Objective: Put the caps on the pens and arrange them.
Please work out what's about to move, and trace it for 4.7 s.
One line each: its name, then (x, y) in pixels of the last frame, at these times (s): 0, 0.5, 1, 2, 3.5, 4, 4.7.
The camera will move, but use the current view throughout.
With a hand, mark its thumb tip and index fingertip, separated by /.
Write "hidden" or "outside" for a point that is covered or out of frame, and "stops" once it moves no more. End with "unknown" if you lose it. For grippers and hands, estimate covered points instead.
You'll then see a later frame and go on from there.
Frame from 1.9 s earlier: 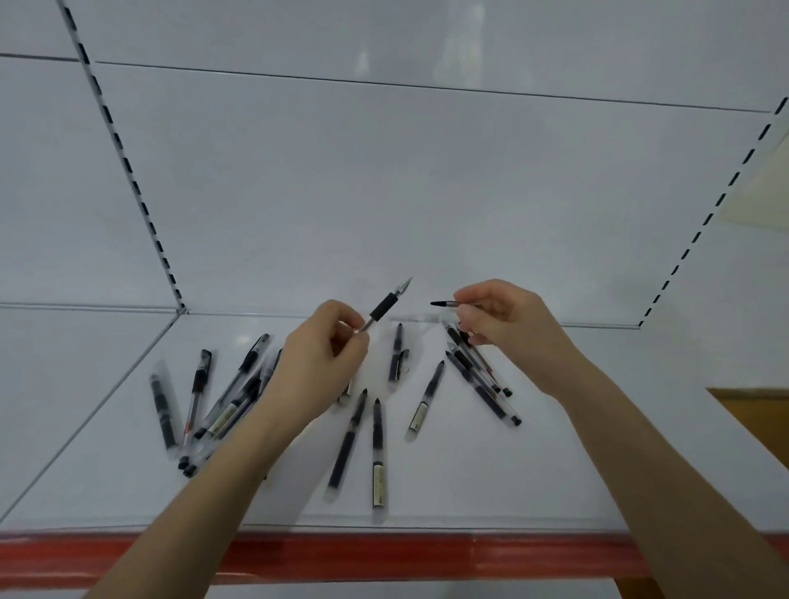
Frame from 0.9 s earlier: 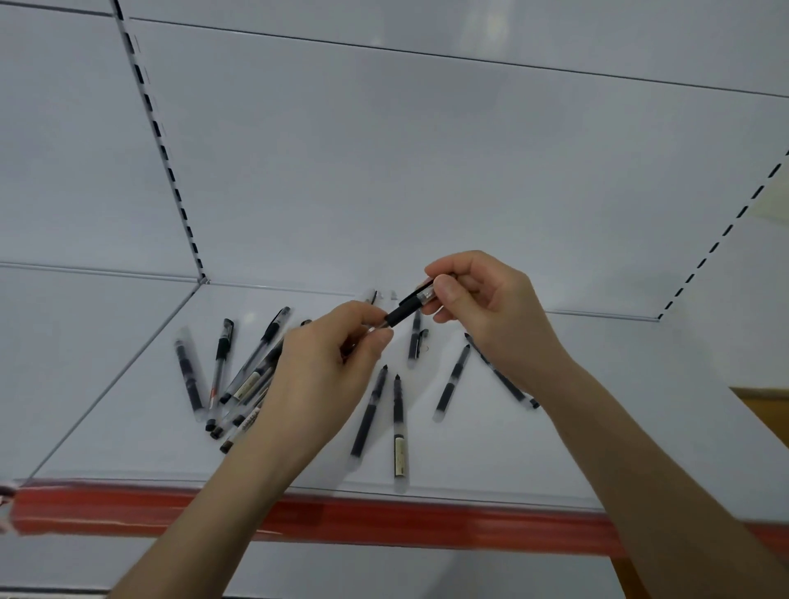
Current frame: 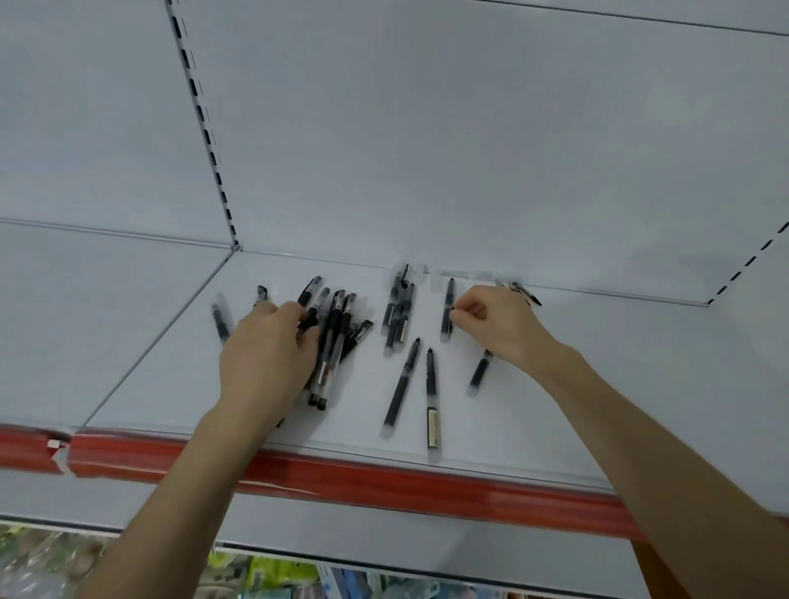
gel pen with black grip: hidden hidden hidden hidden (457, 305) (440, 303) (413, 306)
pen cap with black clip: hidden hidden (508, 289) (585, 322) (528, 242) (486, 266) (459, 279)
left hand: (307, 320)/(298, 315) (391, 313)/(385, 313) (450, 288)/(438, 286) (536, 298)/(515, 300) (458, 301)/(465, 310) (446, 296)/(450, 307) (416, 300)/(418, 306)
right hand: (454, 309)/(453, 312) (454, 317)/(461, 321) (510, 283)/(504, 269) (592, 318)/(583, 296) (533, 228)/(537, 204) (490, 251)/(491, 233) (500, 280)/(491, 267)

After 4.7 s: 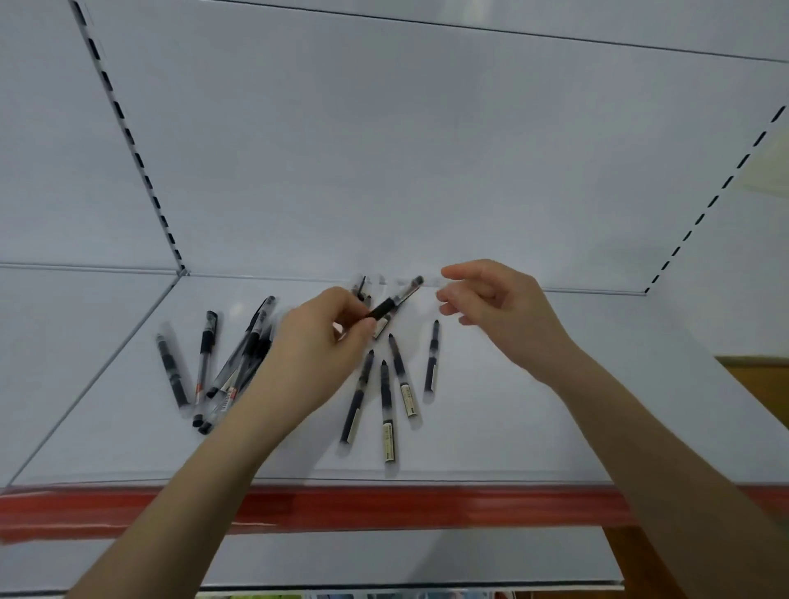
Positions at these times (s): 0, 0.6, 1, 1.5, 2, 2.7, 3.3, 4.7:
gel pen with black grip: (365, 321) (291, 344) hidden hidden hidden hidden hidden hidden
pen cap with black clip: (409, 290) (323, 316) (321, 315) (319, 313) (319, 313) (319, 313) hidden hidden
gel pen with black grip: hidden (476, 326) (487, 323) (532, 330) (548, 332) (575, 353) (581, 299) (455, 320)
pen cap with black clip: (485, 296) (485, 296) (485, 296) (485, 296) (485, 296) (476, 282) (465, 265) (406, 282)
black rollerball pen: (433, 358) (433, 358) (433, 358) (433, 358) (451, 352) (468, 358) stops
left hand: (367, 315)/(370, 321) (299, 332)/(289, 320) (345, 297)/(339, 290) (440, 303)/(431, 297) (428, 307)/(431, 300) (486, 296)/(478, 306) (467, 263)/(489, 259) (403, 245)/(423, 261)
right hand: (448, 289)/(438, 277) (485, 335)/(487, 329) (492, 336)/(489, 331) (528, 358)/(523, 336) (540, 356)/(535, 339) (564, 369)/(561, 361) (581, 318)/(570, 328) (454, 320)/(439, 343)

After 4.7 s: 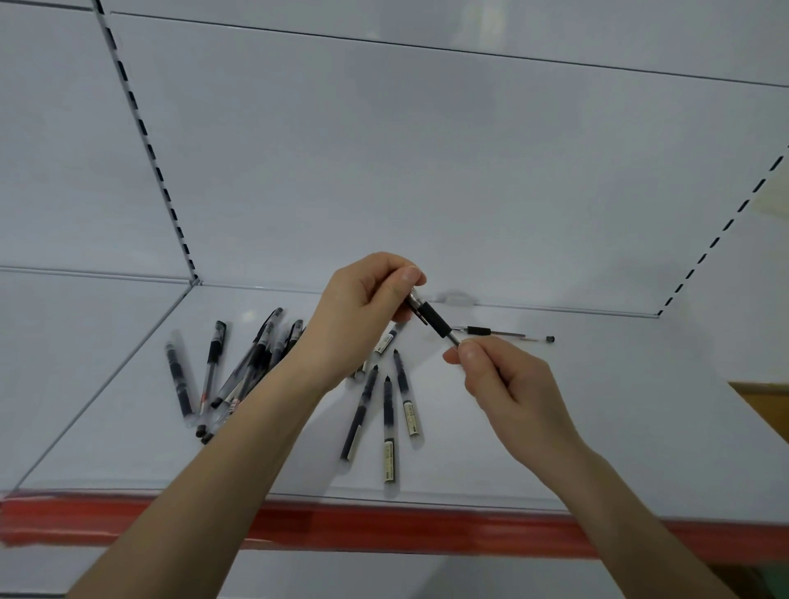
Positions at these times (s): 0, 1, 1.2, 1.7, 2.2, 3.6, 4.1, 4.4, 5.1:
gel pen with black grip: (456, 343) (314, 405) stops
black rollerball pen: (359, 415) (359, 415) (359, 415) (363, 428) (347, 355) (379, 357) (361, 344) stops
clear pen cap: hidden hidden hidden hidden (413, 266) (440, 308) (452, 284) (454, 280) (445, 310)
left hand: (408, 264)/(428, 281) (336, 301)/(328, 301) (369, 340)/(361, 346) (384, 387)/(361, 384) (355, 321)/(359, 333) (388, 344)/(394, 358) (372, 333)/(380, 345) stops
right hand: (457, 340)/(441, 364) (433, 338)/(433, 351) (421, 305)/(420, 315) (400, 305)/(406, 303) (405, 266)/(402, 270) (428, 309)/(424, 310) (435, 296)/(434, 276) (432, 292)/(427, 285) (443, 302)/(430, 310)

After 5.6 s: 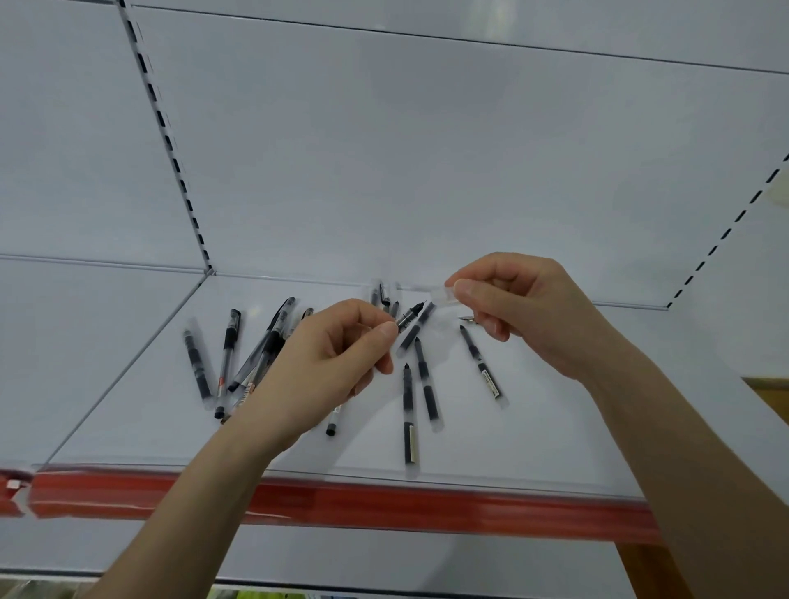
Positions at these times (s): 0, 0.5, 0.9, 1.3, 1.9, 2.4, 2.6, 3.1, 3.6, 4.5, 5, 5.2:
black rollerball pen: (382, 336) (392, 359) (387, 334) (386, 338) hidden hidden hidden hidden hidden hidden hidden hidden
clear pen cap: (449, 295) (443, 318) (425, 298) (424, 296) hidden hidden hidden hidden hidden hidden hidden hidden
black rollerball pen: (417, 326) (417, 326) (417, 326) (417, 326) (417, 326) (417, 326) (417, 326) (429, 319) (444, 278) (401, 308) (389, 313) (382, 313)
clear pen cap: hidden hidden hidden hidden hidden hidden hidden (457, 271) (507, 287) (463, 273) (456, 281) (449, 288)
left hand: (391, 324)/(399, 338) (398, 364)/(420, 342) (398, 328)/(420, 309) (394, 332)/(412, 314) (331, 340)/(309, 330) (317, 355)/(310, 343) (316, 350)/(311, 339) (406, 315)/(391, 320) (425, 277)/(423, 284) (380, 314)/(396, 319) stops
right hand: (452, 285)/(449, 289) (441, 308)/(426, 303) (439, 275)/(426, 267) (433, 276)/(420, 260) (444, 301)/(436, 305) (400, 277)/(403, 289) (389, 290)/(404, 294) (457, 277)/(452, 271) (515, 279)/(512, 276) (470, 259)/(466, 243) (462, 267)/(453, 243) (457, 270)/(448, 261)

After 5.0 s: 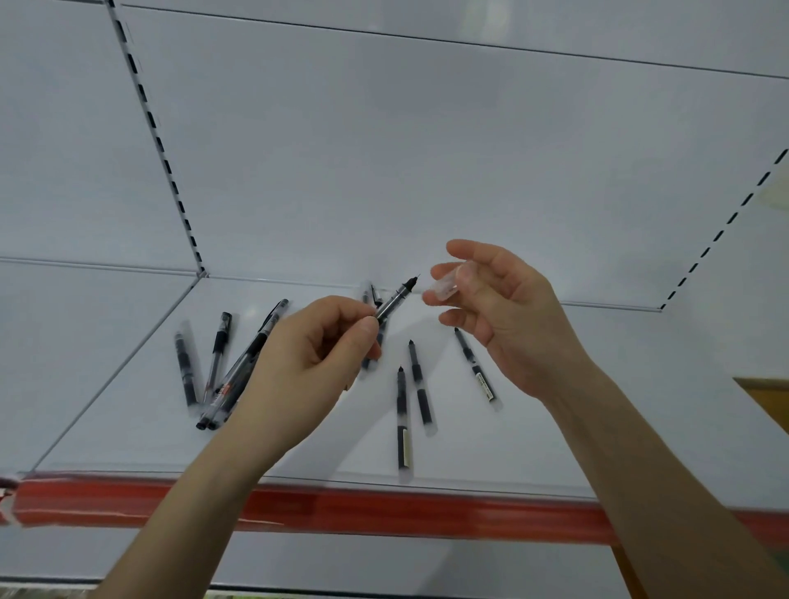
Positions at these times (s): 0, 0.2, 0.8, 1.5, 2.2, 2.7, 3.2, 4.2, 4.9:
black rollerball pen: (375, 320) (372, 319) (372, 328) (381, 344) hidden hidden hidden hidden hidden
clear pen cap: (449, 284) (441, 291) (453, 277) (418, 310) hidden hidden hidden hidden hidden
black rollerball pen: (419, 384) (419, 384) (419, 384) (419, 384) (419, 384) (412, 372) (376, 368) (388, 344) (371, 349)
clear pen cap: hidden hidden hidden hidden hidden hidden hidden (420, 294) (397, 326)
left hand: (368, 321)/(385, 329) (367, 317)/(381, 324) (366, 327)/(381, 338) (380, 337)/(395, 350) (305, 347)/(296, 344) (388, 334)/(396, 352) (370, 327)/(379, 340) (399, 335)/(410, 319) (381, 341)/(387, 338)
right hand: (455, 270)/(446, 246) (450, 274)/(440, 264) (447, 276)/(435, 268) (427, 275)/(404, 273) (410, 372)/(433, 378) (406, 360)/(407, 349) (451, 312)/(440, 299) (420, 288)/(417, 267) (449, 306)/(447, 290)

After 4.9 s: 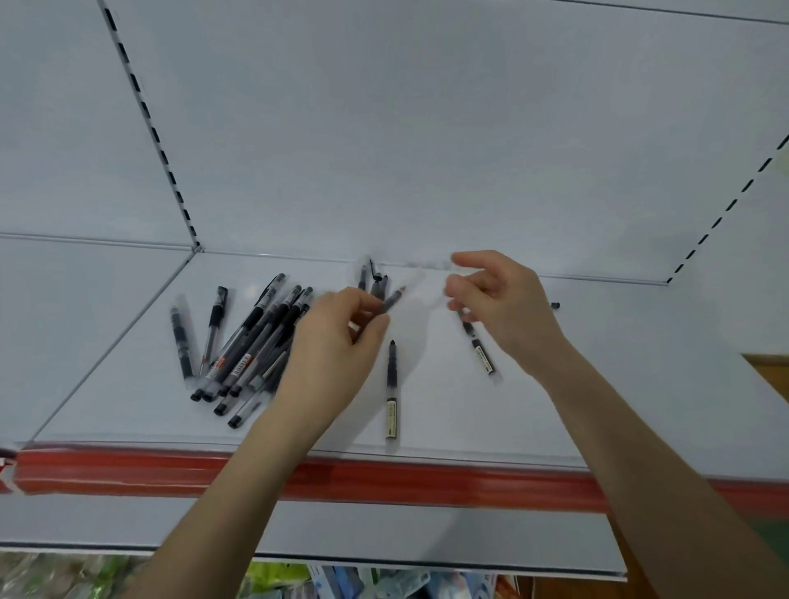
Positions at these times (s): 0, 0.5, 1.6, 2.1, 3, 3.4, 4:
black rollerball pen: (476, 342) (479, 336) (497, 326) (481, 305) (465, 304) (448, 314) (438, 325)
clear pen cap: hidden hidden hidden (400, 236) (369, 283) (362, 268) (377, 273)
left hand: (378, 313)/(384, 310) (350, 331)/(334, 313) (371, 262)/(352, 267) (401, 200)/(405, 223) (375, 239)/(385, 263) (365, 247)/(374, 265) (366, 250)/(382, 247)
right hand: (448, 277)/(446, 261) (480, 338)/(479, 340) (493, 333)/(495, 331) (479, 317)/(470, 313) (462, 309)/(462, 326) (448, 321)/(446, 329) (435, 330)/(435, 345)

